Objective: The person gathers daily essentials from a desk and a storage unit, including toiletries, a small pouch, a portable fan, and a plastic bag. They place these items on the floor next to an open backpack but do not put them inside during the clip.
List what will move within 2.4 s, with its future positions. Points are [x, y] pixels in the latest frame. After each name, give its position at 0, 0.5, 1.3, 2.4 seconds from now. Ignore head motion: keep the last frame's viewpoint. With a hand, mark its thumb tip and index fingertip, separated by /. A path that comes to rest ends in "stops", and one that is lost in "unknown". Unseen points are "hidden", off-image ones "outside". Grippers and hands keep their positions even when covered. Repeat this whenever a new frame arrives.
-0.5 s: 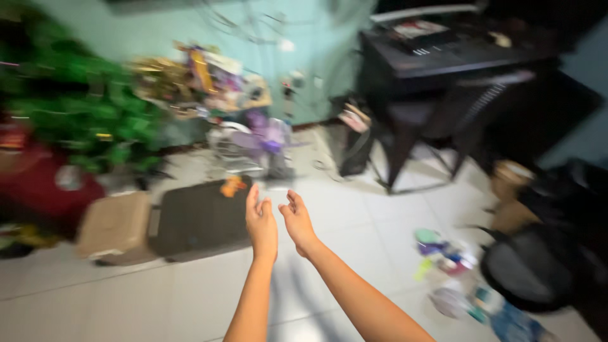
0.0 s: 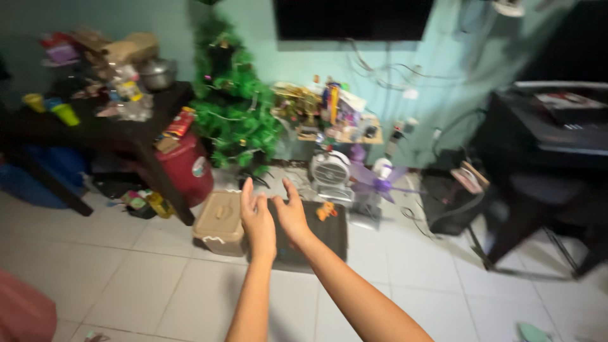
large clear bottle with yellow label and black cap: [131, 92] [131, 92] [131, 92] [132, 144]
small clear bottle with blue label: [117, 100] [117, 100] [117, 100] [111, 152]
left hand: [260, 195]/[250, 180] [155, 175]/[154, 160] [73, 126]/[78, 117] [101, 140]/[104, 136]
right hand: [274, 196]/[284, 178] [196, 159]/[204, 147] [99, 114]/[110, 108] [106, 104]/[112, 102]

